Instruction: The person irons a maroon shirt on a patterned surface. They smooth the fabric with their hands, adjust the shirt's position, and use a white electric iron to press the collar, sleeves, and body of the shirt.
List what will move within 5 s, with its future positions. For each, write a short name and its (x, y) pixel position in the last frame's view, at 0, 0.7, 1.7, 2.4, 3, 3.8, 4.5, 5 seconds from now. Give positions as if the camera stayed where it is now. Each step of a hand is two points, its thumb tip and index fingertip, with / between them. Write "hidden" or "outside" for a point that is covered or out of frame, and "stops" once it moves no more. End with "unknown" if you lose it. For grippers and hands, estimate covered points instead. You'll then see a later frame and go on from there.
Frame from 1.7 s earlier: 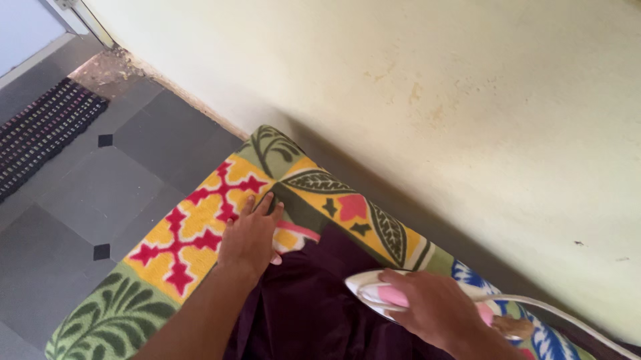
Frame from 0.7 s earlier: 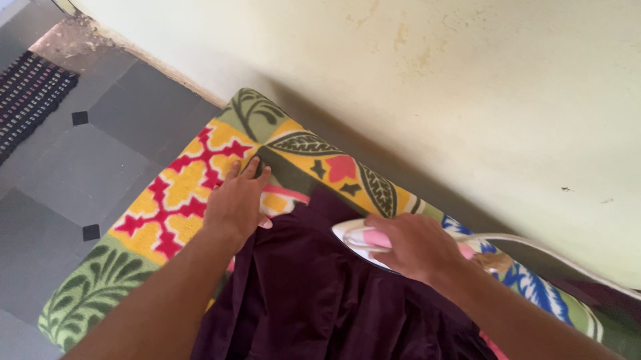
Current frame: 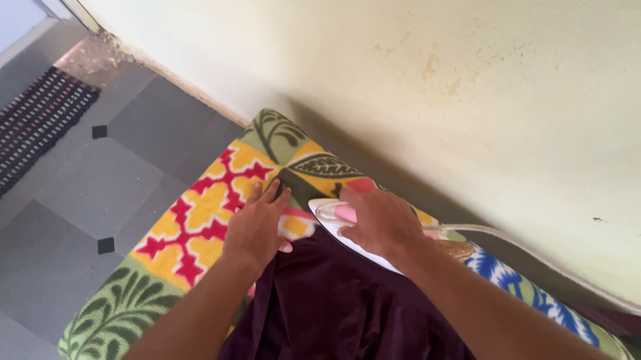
white and pink electric iron: (371, 228) (530, 306) outside outside outside outside outside outside
maroon shirt: (335, 305) (335, 305) (335, 305) (335, 305) (353, 338) outside (344, 357) (345, 353)
left hand: (286, 251)/(287, 188) (345, 277)/(354, 245) (362, 295)/(368, 255) (423, 299)/(432, 270) (450, 333)/(437, 326) outside outside/(388, 346) outside/(390, 340)
right hand: (342, 233)/(344, 201) (412, 282)/(412, 249) (488, 348)/(471, 309) outside/(548, 324) outside outside outside (545, 340)/(536, 340)

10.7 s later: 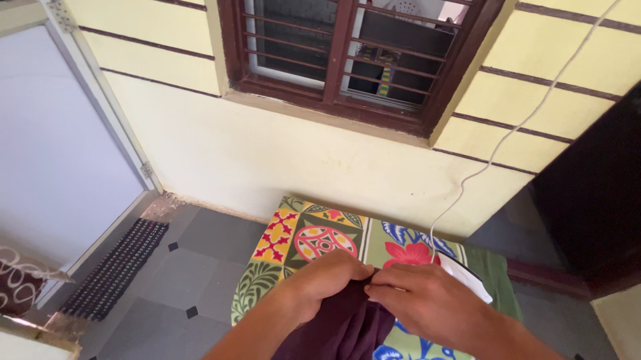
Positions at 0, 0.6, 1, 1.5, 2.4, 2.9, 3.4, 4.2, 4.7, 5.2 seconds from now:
maroon shirt: (343, 328) (348, 323) (414, 305) (474, 267) (426, 246) (407, 270) (414, 279) (420, 285) (445, 306) (445, 304)
left hand: (368, 270)/(374, 285) (360, 267)/(358, 246) (395, 229)/(406, 223) (441, 239)/(466, 184) (401, 245)/(411, 231) (390, 247)/(405, 235) (375, 258)/(386, 224) (361, 251)/(366, 241) (434, 298)/(442, 286) (414, 275)/(397, 264)
right hand: (385, 308)/(371, 294) (429, 279)/(430, 268) (427, 283)/(438, 245) (534, 194)/(543, 181) (450, 331)/(435, 303) (466, 251)/(470, 244) (485, 259)/(500, 253) (502, 261)/(498, 255) (507, 273)/(496, 264) (533, 290)/(495, 278)

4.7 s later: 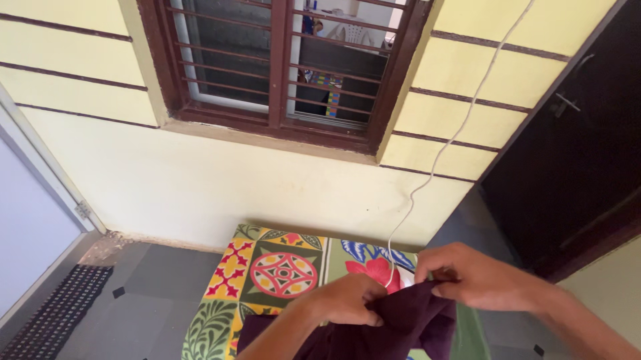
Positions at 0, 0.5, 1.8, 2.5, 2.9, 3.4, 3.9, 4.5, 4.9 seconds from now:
maroon shirt: (386, 332) (387, 330) (377, 298) (376, 296) (384, 285) (363, 279) (369, 306) (355, 289) (349, 286)
left hand: (378, 325)/(387, 310) (359, 303)/(345, 293) (332, 263)/(332, 242) (342, 303)/(343, 286) (331, 239)/(326, 224) (331, 205)/(324, 206) (338, 257)/(310, 250) (316, 203)/(309, 204) (300, 188)/(281, 192)
right hand: (434, 296)/(424, 288) (460, 308)/(430, 299) (425, 225)/(423, 220) (433, 221)/(425, 225) (487, 220)/(478, 216) (473, 234)/(460, 240) (453, 261)/(451, 277) (447, 289)/(442, 283) (451, 321)/(459, 309)

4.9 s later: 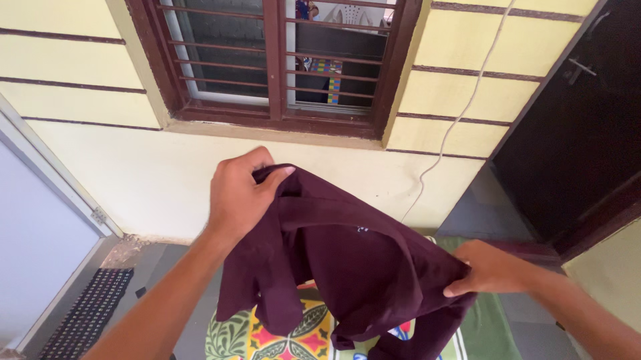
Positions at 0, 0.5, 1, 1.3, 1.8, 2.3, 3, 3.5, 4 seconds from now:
maroon shirt: (346, 265) (343, 260) (342, 275) (348, 301) (353, 292) (345, 283) (355, 284) (352, 247) (347, 227)
left hand: (289, 170)/(270, 176) (260, 178)/(222, 194) (254, 211)/(220, 221) (237, 256)/(235, 246) (243, 231)/(224, 232) (239, 231)/(221, 244) (261, 221)/(255, 227) (275, 195)/(268, 196) (284, 186)/(277, 192)
right hand: (449, 292)/(456, 281) (471, 238)/(482, 237) (481, 245)/(483, 244) (489, 267)/(490, 266) (510, 232)/(512, 230) (511, 251)/(529, 261) (477, 247)/(480, 254) (449, 212)/(450, 215) (429, 204)/(432, 208)

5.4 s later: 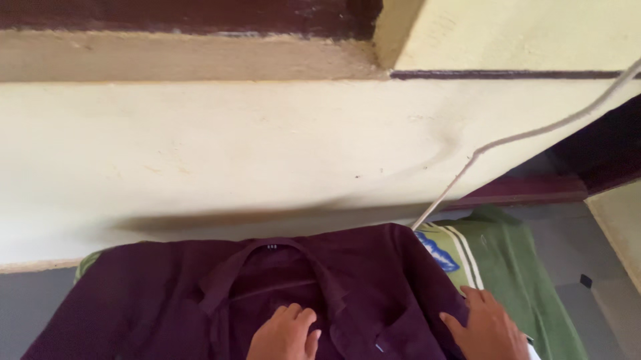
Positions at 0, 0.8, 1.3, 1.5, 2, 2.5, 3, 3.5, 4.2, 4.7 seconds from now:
white and pink electric iron: (531, 351) (531, 351) (506, 323) (520, 308) (532, 284) (523, 282) (531, 279) (592, 295) stops
maroon shirt: (265, 305) (269, 315) (281, 325) (280, 322) (278, 317) (277, 310) (296, 300) (277, 309) (302, 313) (306, 304)
left hand: (315, 332)/(309, 322) (359, 315)/(342, 312) (365, 321)/(348, 323) (365, 319)/(350, 326) (360, 328)/(345, 336) (356, 332)/(341, 337) (447, 285)/(443, 277) (356, 332)/(359, 332) (443, 295)/(438, 305) (419, 271)/(426, 283)
right hand: (444, 313)/(466, 287) (434, 332)/(437, 326) (460, 350)/(457, 322) (473, 331)/(469, 309) (483, 309)/(487, 291) (444, 330)/(427, 311) (512, 296)/(514, 253) (463, 345)/(485, 321) (453, 356)/(454, 325) (513, 338)/(494, 309)

